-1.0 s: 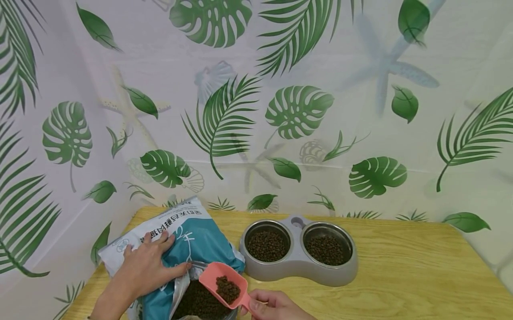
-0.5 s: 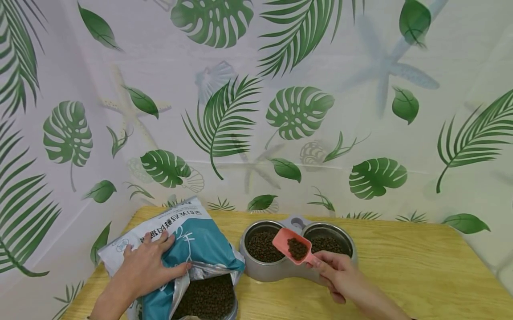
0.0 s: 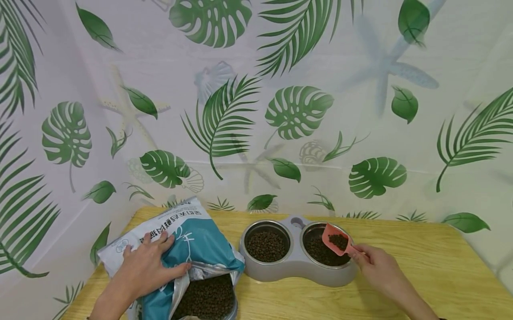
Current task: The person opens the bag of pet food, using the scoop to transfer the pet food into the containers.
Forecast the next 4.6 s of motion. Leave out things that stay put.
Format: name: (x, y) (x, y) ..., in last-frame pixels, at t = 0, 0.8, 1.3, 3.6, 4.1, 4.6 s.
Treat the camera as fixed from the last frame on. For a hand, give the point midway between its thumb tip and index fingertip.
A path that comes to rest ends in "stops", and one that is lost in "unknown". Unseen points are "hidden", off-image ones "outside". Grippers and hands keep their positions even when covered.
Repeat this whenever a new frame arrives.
pink plastic scoop: (339, 242) (344, 241) (344, 238) hidden hidden (220, 297)

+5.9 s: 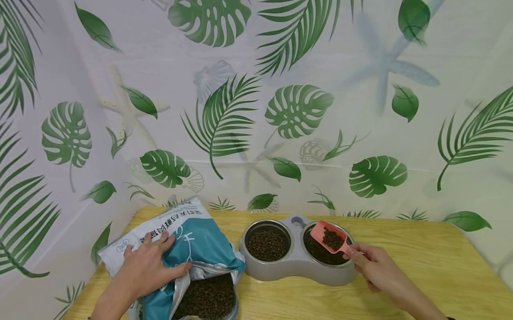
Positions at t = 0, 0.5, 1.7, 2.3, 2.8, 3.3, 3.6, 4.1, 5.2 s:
pink plastic scoop: (333, 239) (341, 241) (333, 238) (269, 290) (239, 311) (226, 315) (224, 313) (223, 309) (224, 298)
right hand: (344, 245) (351, 248) (344, 247) (296, 286) (266, 307) (252, 310) (245, 303) (247, 305) (253, 300)

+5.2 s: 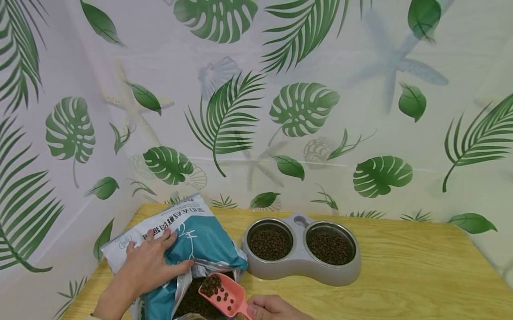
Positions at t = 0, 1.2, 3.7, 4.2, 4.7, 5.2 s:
pink plastic scoop: (226, 296) (327, 241) hidden (410, 275) stops
teal and white pet food bag: (180, 257) (180, 257) hidden (177, 260) (157, 239) (156, 233)
right hand: (255, 299) (341, 249) unknown

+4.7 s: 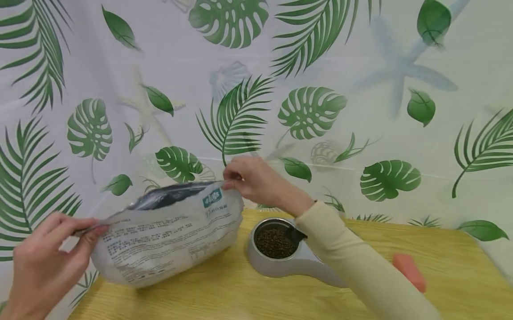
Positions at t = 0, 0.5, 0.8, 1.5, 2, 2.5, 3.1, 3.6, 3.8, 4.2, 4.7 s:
left hand: (127, 225) (126, 200) (136, 201) (146, 209) (158, 205) (165, 204) (173, 205) (179, 208) (182, 203) (168, 205) unknown
right hand: (235, 189) (225, 172) (214, 182) (214, 186) (204, 191) (200, 194) (195, 197) (196, 202) (192, 202) (202, 198) (216, 194)

